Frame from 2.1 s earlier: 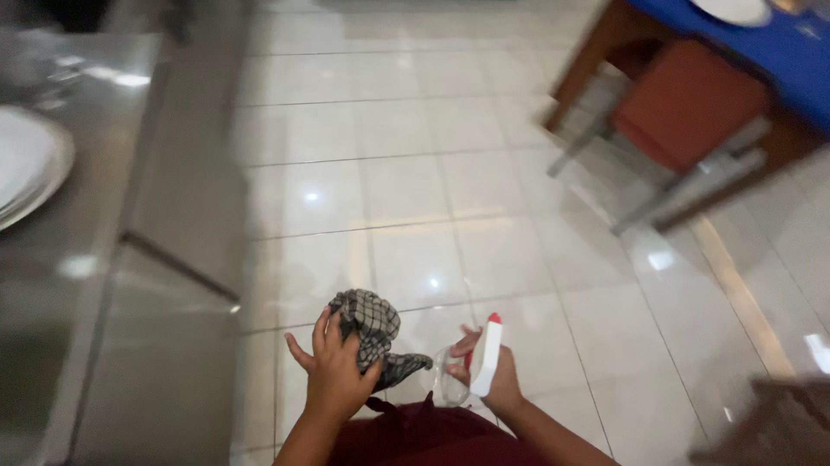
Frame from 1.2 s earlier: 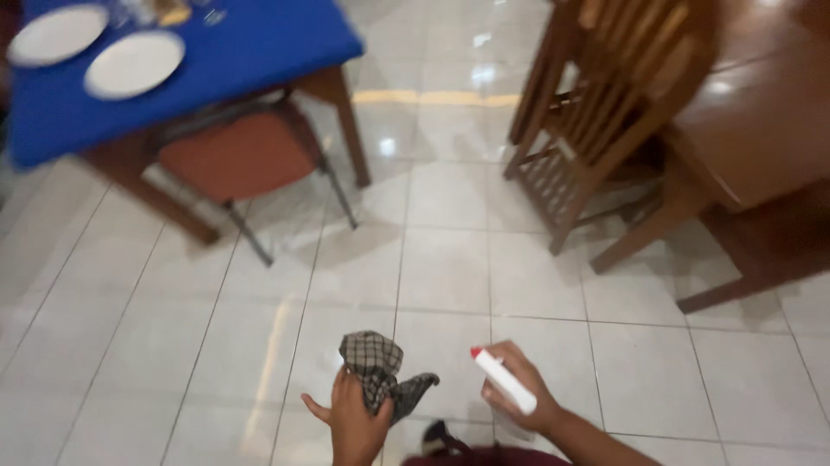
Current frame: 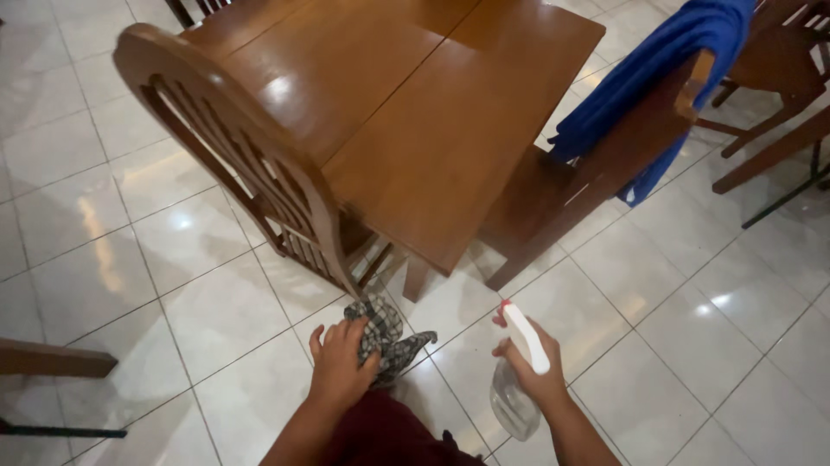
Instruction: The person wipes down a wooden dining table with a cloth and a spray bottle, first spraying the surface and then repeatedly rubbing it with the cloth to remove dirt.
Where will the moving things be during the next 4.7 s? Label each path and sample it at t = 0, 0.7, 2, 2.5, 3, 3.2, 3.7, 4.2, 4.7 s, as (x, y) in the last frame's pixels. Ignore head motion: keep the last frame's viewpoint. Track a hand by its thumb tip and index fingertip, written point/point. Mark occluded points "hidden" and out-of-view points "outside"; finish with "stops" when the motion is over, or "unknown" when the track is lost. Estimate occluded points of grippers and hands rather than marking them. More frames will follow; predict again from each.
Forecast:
checkered cloth: (385, 337) (383, 237) (403, 157) (409, 166) (409, 166) (409, 166) (409, 166) (409, 166) (421, 154)
clear spray bottle with white and red nozzle: (517, 375) (511, 185) (499, 104) stops
light wooden chair with rounded slatted back: (253, 175) (253, 175) (253, 175) (253, 175) (233, 179) (188, 200) (32, 302) (19, 318) (149, 281)
left hand: (376, 354)/(365, 320) (380, 187)/(365, 166) (426, 158)/(407, 130) (224, 190)/(223, 197) (209, 162)/(232, 167) (154, 189)/(173, 185) outside outside (235, 276)/(234, 274)
right hand: (506, 344)/(503, 310) (498, 148)/(495, 136) (491, 112)/(532, 83) (365, 212)/(351, 166) (294, 241)/(271, 206) (237, 263)/(217, 220) (41, 413)/(31, 342) (94, 405)/(51, 368) (405, 161)/(412, 129)

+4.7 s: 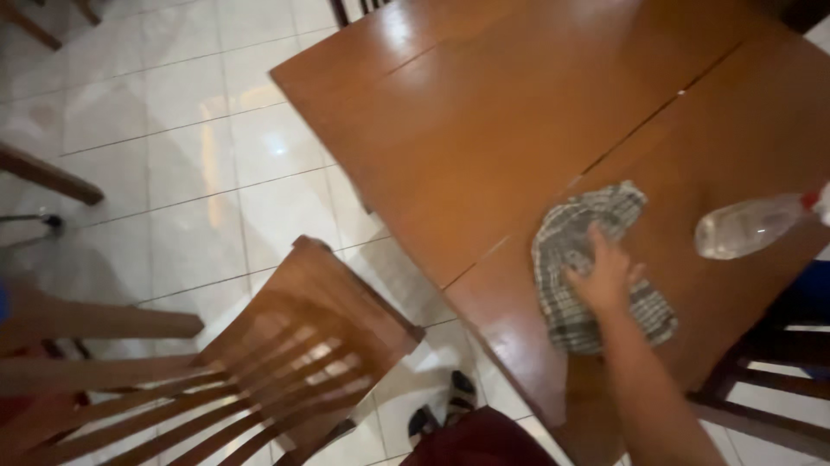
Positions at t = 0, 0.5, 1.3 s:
checkered cloth: (594, 265) (632, 338) (550, 329)
left hand: (336, 379)/(334, 371) (455, 238)/(457, 210) (452, 222)/(449, 190)
right hand: (568, 268)/(592, 229) (676, 309)/(698, 294) (517, 340)/(540, 323)

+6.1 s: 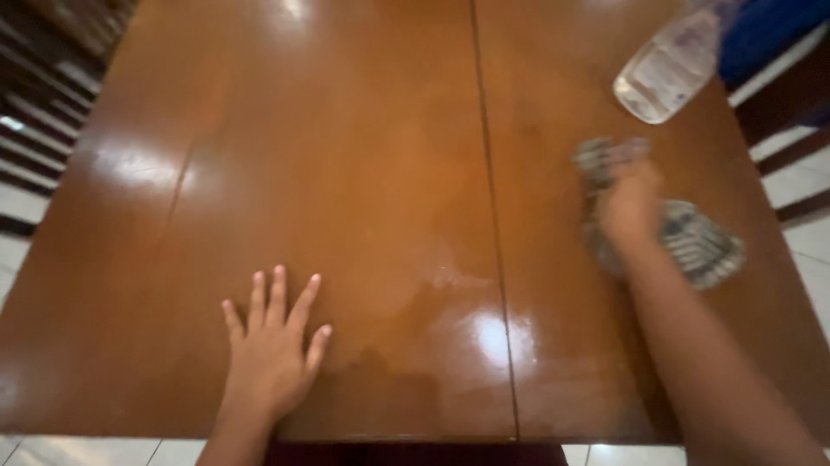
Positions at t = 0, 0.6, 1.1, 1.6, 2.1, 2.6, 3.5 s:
checkered cloth: (652, 220) (564, 176) (506, 163) (431, 300) (451, 360) (738, 375) (488, 376)
left hand: (325, 328)/(308, 275) (298, 337)/(276, 283) (298, 344)/(267, 285) (299, 330)/(261, 279) (300, 363)/(282, 312) (302, 361)/(296, 311) (305, 364)/(298, 315)
right hand: (605, 184)/(600, 155) (506, 143)/(512, 107) (477, 103)/(465, 113) (375, 299)/(349, 296) (402, 337)/(384, 319) (687, 326)/(678, 293) (417, 345)/(400, 343)

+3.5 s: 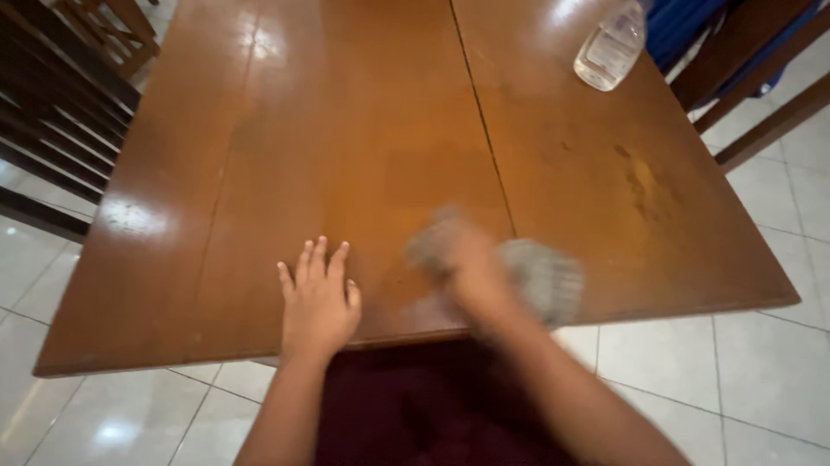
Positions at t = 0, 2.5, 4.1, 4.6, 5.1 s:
checkered cloth: (503, 272) (430, 123) (523, 181) (413, 271) (438, 203)
left hand: (349, 283)/(340, 245) (202, 294)/(159, 251) (300, 255)/(276, 222) (289, 248)/(270, 217) (292, 255)/(272, 222)
right hand: (444, 255)/(429, 257) (407, 119)/(401, 101) (496, 164)/(481, 171) (395, 283)/(349, 281) (402, 189)/(396, 198)

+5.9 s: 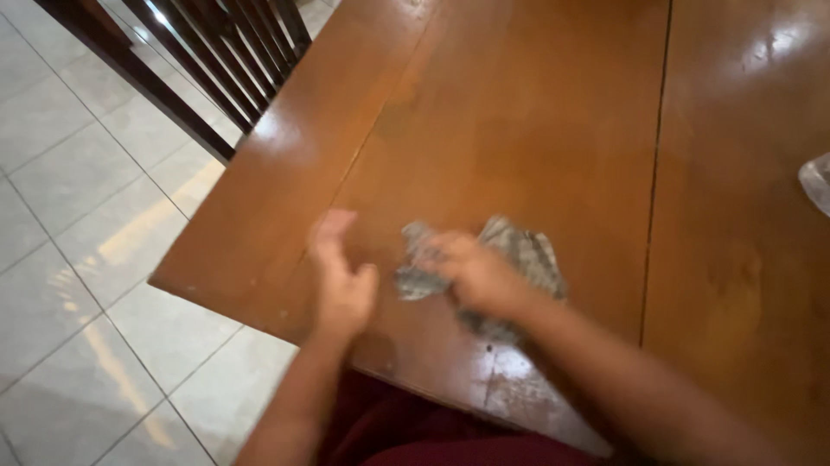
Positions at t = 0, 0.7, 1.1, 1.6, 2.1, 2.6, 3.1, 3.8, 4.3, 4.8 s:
checkered cloth: (490, 272) (609, 215) (601, 214) (603, 215) (619, 211) (568, 328) (464, 280) (448, 279) (573, 207) (670, 223)
left hand: (364, 268)/(344, 212) (262, 347)/(232, 273) (333, 346)/(330, 274) (399, 352)/(410, 289) (413, 369)/(436, 316) (383, 308)/(392, 252) (327, 244)/(312, 205) (322, 235)/(311, 203) stops
right hand: (466, 269)/(441, 250) (582, 204)/(581, 166) (585, 200)/(576, 168) (592, 200)/(583, 169) (602, 198)/(592, 163) (553, 320)/(521, 306) (439, 254)/(419, 257) (415, 290)/(374, 280) (508, 171)/(506, 165) (654, 204)/(640, 190)

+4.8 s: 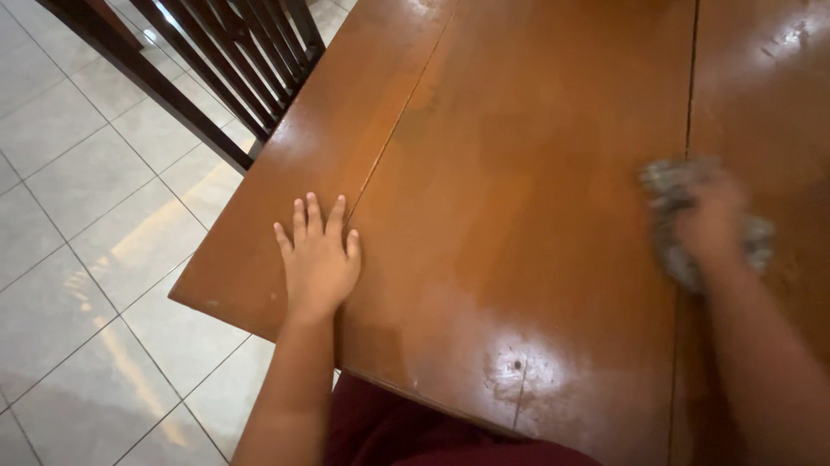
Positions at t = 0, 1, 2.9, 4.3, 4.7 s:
checkered cloth: (703, 223) (681, 227) (560, 223) (506, 284) (708, 203)
right hand: (685, 204)/(671, 189) (626, 190)/(633, 188) (527, 200)/(512, 204) (468, 277)/(437, 258) (668, 180)/(672, 163)

